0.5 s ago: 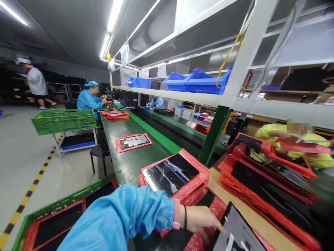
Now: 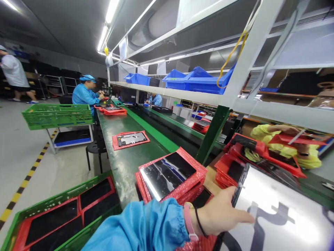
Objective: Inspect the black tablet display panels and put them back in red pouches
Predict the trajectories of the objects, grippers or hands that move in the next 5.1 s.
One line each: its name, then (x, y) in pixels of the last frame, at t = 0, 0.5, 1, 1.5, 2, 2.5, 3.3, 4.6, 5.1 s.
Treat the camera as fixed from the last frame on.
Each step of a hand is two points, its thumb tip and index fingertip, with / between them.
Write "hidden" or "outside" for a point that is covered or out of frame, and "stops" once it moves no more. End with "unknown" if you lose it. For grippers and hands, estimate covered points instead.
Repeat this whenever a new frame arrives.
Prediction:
black tablet display panel: (279, 220) (282, 228) (274, 226) (270, 222) (275, 222) (310, 228) outside (265, 190) (265, 190)
left hand: (272, 233)/(253, 204) (262, 194)/(257, 178) (261, 204)/(254, 173) (263, 206)/(258, 180) (261, 201)/(261, 181) (269, 213)/(297, 217) outside (223, 176)/(227, 178) (211, 159)/(219, 159)

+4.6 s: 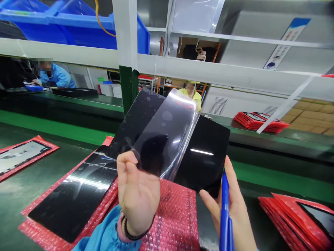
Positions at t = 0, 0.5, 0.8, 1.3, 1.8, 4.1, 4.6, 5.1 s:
black tablet display panel: (175, 143) (175, 144) (182, 148) (177, 165) (176, 169) (200, 176) (228, 208) (229, 203)
blue pen: (225, 213) (241, 220) (260, 235) outside (301, 249) outside (289, 231) (284, 211)
left hand: (127, 161)/(133, 160) (122, 141)/(127, 138) (127, 142)/(133, 139) (130, 141)/(131, 145) (134, 140)/(133, 145) (168, 180)/(186, 183) (187, 214)/(208, 216) (211, 225)/(179, 172)
right hand: (200, 185)/(225, 156) (210, 198)/(212, 165) (213, 200)/(204, 185) (228, 203)/(222, 194) (230, 204)/(216, 196) (217, 207)/(225, 215) (257, 213)/(266, 221) (252, 181)/(272, 181)

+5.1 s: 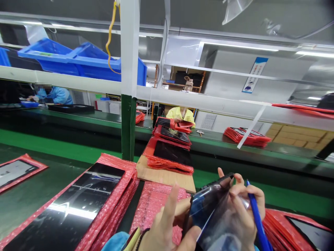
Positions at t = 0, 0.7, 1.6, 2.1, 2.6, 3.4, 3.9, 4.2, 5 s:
black tablet display panel: (211, 213) (211, 211) (200, 216) (199, 219) (198, 220) (168, 246) (156, 248) (137, 241) (73, 211)
red bubble-wrap pouch: (157, 213) (157, 213) (157, 213) (157, 213) (157, 213) (157, 213) outside outside (74, 215)
blue pen: (258, 218) (251, 212) (261, 213) (260, 212) (255, 205) (199, 211) (185, 217) (199, 230) (210, 236)
left hand: (196, 233)/(168, 183) (195, 235)/(189, 183) (175, 182)/(179, 166) (176, 176)/(181, 173) (175, 173)/(180, 176) (139, 214)/(137, 199) (146, 239)/(138, 240) (134, 225)/(138, 203) (69, 192)/(79, 179)
right hand: (232, 192)/(247, 191) (226, 187)/(236, 182) (225, 183)/(228, 178) (224, 181)/(229, 181) (221, 179)/(226, 176) (186, 203)/(189, 196) (178, 202)/(181, 195) (192, 206)/(191, 198) (202, 215)/(201, 201)

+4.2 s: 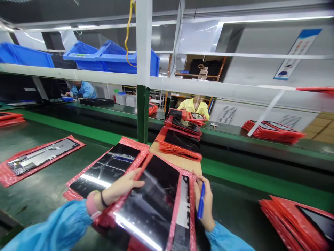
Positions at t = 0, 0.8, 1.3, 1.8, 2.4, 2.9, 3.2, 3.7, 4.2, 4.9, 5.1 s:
black tablet display panel: (150, 199) (106, 173) (107, 171) stops
black tablet display panel: (183, 213) (183, 213) (183, 213) (168, 209) (169, 206) (179, 179) (191, 161) (190, 156) (193, 159) (191, 162) (190, 153)
red bubble-wrap pouch: (148, 201) (107, 175) (107, 172) stops
blue pen: (201, 200) (212, 208) (230, 229) (203, 222) (206, 216) (258, 218) (269, 207) (253, 187) (253, 185) (253, 184) (249, 182)
left hand: (148, 184)/(151, 172) (103, 158)/(108, 152) (148, 194)/(153, 186) (152, 197)/(154, 189) (166, 192)/(163, 188) (171, 168)/(170, 158) (178, 148)/(177, 140) (178, 143)/(177, 136) stops
right hand: (197, 182)/(196, 177) (206, 192)/(206, 181) (212, 199)/(200, 195) (177, 215)/(188, 228) (183, 207)/(190, 221) (226, 182)/(215, 186) (227, 170)/(216, 166) (213, 157)/(213, 166) (217, 159)/(217, 169) (214, 161)/(214, 162) (215, 156)/(213, 154)

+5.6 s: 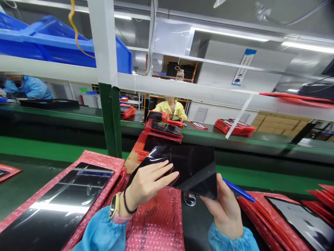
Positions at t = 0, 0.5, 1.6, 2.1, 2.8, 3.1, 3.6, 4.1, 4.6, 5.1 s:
black tablet display panel: (180, 169) (181, 166) (161, 157) (149, 150) (154, 155) (154, 156) (154, 171) (151, 172) (152, 175) (158, 193)
blue pen: (239, 190) hidden (220, 202) (196, 205) (203, 210) (203, 217) (218, 225) (224, 230) (230, 221) (217, 227)
left hand: (164, 178)/(179, 174) (183, 214)/(196, 212) (127, 152)/(129, 151) (117, 173)/(122, 171) (111, 149)/(112, 148) (112, 149)/(114, 148) (114, 149)/(116, 149) (115, 148)/(114, 151) (119, 149)/(118, 154) (135, 156)/(139, 163)

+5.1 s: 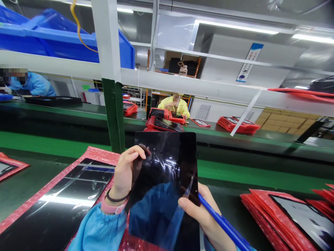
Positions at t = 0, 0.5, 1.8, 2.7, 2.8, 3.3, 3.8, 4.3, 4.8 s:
black tablet display panel: (163, 190) (165, 189) (174, 178) (201, 192) (198, 194) (196, 195) (191, 193) (202, 198) (204, 197)
blue pen: (224, 224) (214, 223) (242, 234) (247, 211) (245, 206) (241, 195) (242, 191) (247, 192) (248, 192)
left hand: (140, 153)/(144, 159) (139, 154)/(142, 162) (145, 181)/(155, 189) (177, 198)/(164, 178) (179, 202)/(155, 171) (185, 211)/(172, 172) (180, 200)/(170, 156) (189, 224)/(166, 176) unknown
right hand: (181, 194)/(178, 185) (174, 204)/(177, 180) (198, 198)/(200, 223) (223, 183)/(242, 191) (222, 178)/(242, 182) (216, 170)/(226, 166) (215, 168)/(223, 166) (225, 173)/(230, 169) (225, 173)/(230, 167)

